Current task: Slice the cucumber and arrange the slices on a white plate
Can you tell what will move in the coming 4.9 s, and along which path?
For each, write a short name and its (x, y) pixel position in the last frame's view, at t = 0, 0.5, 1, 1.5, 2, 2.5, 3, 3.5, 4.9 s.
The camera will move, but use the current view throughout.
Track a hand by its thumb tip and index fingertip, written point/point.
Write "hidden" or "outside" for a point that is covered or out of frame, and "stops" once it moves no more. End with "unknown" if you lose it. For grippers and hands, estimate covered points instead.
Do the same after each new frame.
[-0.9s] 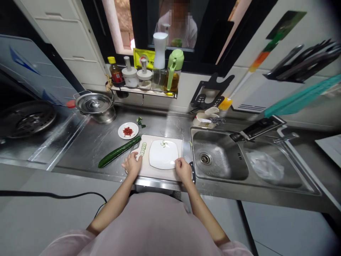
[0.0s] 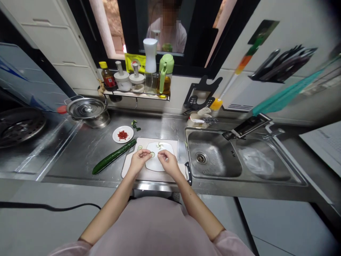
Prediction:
thin cucumber slice: (152, 154) (157, 153) (157, 152) (159, 153) (165, 158) (168, 157) stops
left hand: (152, 154)/(150, 152) (155, 151)/(156, 151) (157, 153)/(155, 147) (160, 153)/(158, 147) (167, 160)/(165, 153) (168, 159)/(168, 151) (168, 154)/(170, 150) (168, 154)/(168, 154) (168, 153)/(168, 153)
right hand: (159, 155)/(158, 155) (159, 154)/(157, 154) (159, 156)/(159, 157) (161, 156)/(161, 159) (168, 161)/(167, 164) (170, 160)/(170, 163) (171, 156)/(172, 158) (171, 157)/(173, 158) (171, 157)/(174, 155)

